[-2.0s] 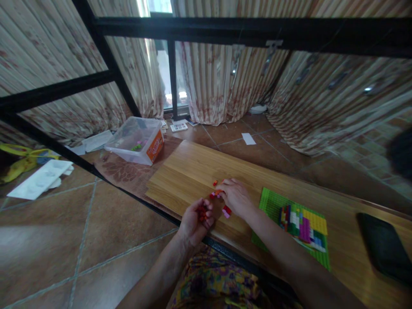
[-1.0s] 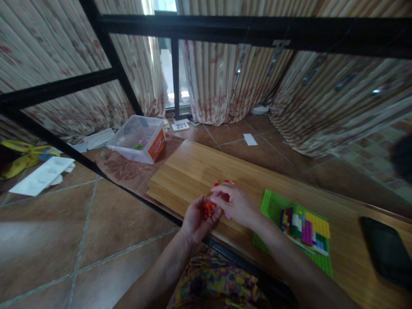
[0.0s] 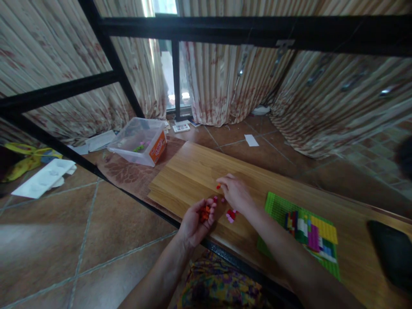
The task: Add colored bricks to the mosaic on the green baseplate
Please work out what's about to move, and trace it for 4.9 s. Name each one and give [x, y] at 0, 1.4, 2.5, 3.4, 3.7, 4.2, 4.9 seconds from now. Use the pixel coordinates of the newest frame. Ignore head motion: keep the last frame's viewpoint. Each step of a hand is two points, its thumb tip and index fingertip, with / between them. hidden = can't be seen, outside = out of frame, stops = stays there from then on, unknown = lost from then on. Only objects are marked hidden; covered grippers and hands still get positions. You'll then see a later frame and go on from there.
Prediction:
handful of orange bricks: [205, 213] hidden [223, 223] [219, 222] [223, 219] [217, 219] [218, 220]
left hand: [206, 202]/[212, 202] [224, 203]/[227, 204] [228, 206]/[234, 216] [226, 210]/[231, 219] [226, 204]/[233, 214] [223, 206]/[228, 213] [224, 207]/[229, 214]
right hand: [222, 185]/[216, 186] [246, 205]/[239, 203] [243, 208]/[240, 209] [242, 202]/[240, 205] [240, 203]/[234, 203] [237, 195]/[237, 196] [245, 195]/[240, 195]

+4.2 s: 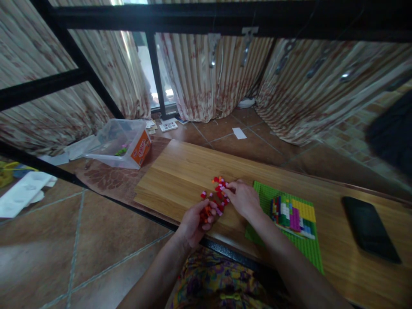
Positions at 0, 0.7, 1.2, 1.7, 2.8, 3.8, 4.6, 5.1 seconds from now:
right hand: [224, 188]/[225, 190] [232, 188]/[228, 188] [216, 197]/[209, 196] [222, 179]/[218, 179] [220, 186]/[219, 183] [224, 190]/[219, 191] [220, 185]/[219, 187] [214, 188]/[210, 192]

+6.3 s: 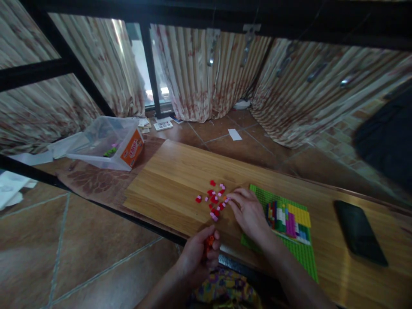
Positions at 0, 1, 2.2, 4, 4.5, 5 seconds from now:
handful of orange bricks: [210, 243] [214, 244] [230, 248] hidden hidden hidden
green baseplate with brick mosaic: [280, 227] [280, 227] [280, 227] [280, 227] [280, 227] [271, 218]
left hand: [213, 227]/[215, 237] [221, 233]/[222, 238] [240, 236]/[238, 241] [237, 226]/[238, 236] [242, 221]/[237, 233] unknown
right hand: [230, 200]/[226, 199] [266, 243]/[260, 237] [295, 219]/[293, 216] unknown

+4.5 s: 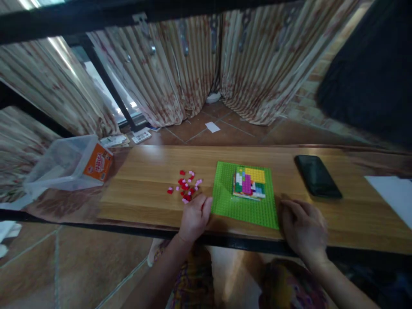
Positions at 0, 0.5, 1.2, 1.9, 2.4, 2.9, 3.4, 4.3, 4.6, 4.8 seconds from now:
green baseplate with brick mosaic: [245, 191] [241, 190] [231, 187] stops
small orange brick: hidden hidden hidden hidden [225, 171] [233, 174] [240, 177] stops
right hand: [285, 208]/[281, 203] [272, 181]/[264, 175] [248, 162]/[242, 159] [225, 180]/[223, 171] [228, 174]/[225, 171] [251, 168]/[246, 163] [243, 177]/[240, 176] [239, 179]/[241, 173] [239, 178]/[241, 173] [243, 172]/[243, 167]

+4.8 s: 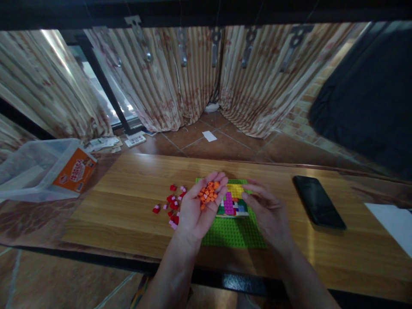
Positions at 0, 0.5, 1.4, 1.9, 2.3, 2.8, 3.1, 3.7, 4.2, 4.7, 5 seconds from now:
handful of orange bricks: [209, 193] [217, 199] [201, 199] [200, 198] [200, 199] [200, 198] [202, 199] [212, 198] [213, 202] stops
left hand: [205, 180]/[214, 175] [214, 184]/[226, 179] [201, 186]/[204, 183] [201, 186]/[204, 183] [202, 186]/[204, 184] [201, 186]/[203, 184] [202, 184]/[206, 183] [206, 181]/[220, 178] [211, 184]/[223, 181] stops
right hand: [242, 195]/[242, 189] [230, 194]/[224, 187] [245, 203]/[238, 200] [243, 201]/[240, 200] [246, 200]/[244, 197] [240, 194]/[240, 190] [238, 194]/[239, 189] [224, 199]/[219, 187] [223, 196]/[218, 190] [224, 195]/[218, 192] [224, 196]/[218, 194]

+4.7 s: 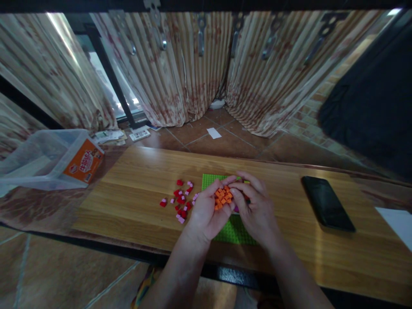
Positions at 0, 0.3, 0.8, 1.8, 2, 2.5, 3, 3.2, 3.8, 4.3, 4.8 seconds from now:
handful of orange bricks: [223, 197] [224, 198] [224, 200] [205, 190] [206, 191] [206, 191] [207, 191] [207, 192] [214, 194] [219, 196] [214, 194]
small orange brick: hidden hidden [229, 193] [258, 189] [248, 198] [244, 199] [245, 199] [245, 199] hidden hidden [244, 199]
left hand: [220, 180]/[232, 177] [220, 179]/[233, 177] [221, 181]/[234, 179] [203, 176]/[210, 173] [204, 177]/[211, 174] [206, 177]/[212, 175] [206, 178]/[212, 175] [207, 179]/[212, 176] [213, 178]/[220, 177] [215, 177]/[229, 176] [211, 178]/[222, 176]
right hand: [234, 191]/[228, 188] [234, 192]/[227, 190] [233, 195]/[226, 191] [261, 192]/[260, 188] [253, 200]/[250, 197] [246, 201]/[244, 198] [251, 195]/[252, 186] [246, 195]/[249, 185] [245, 195]/[248, 184] [233, 200]/[225, 190] [255, 193]/[251, 188]

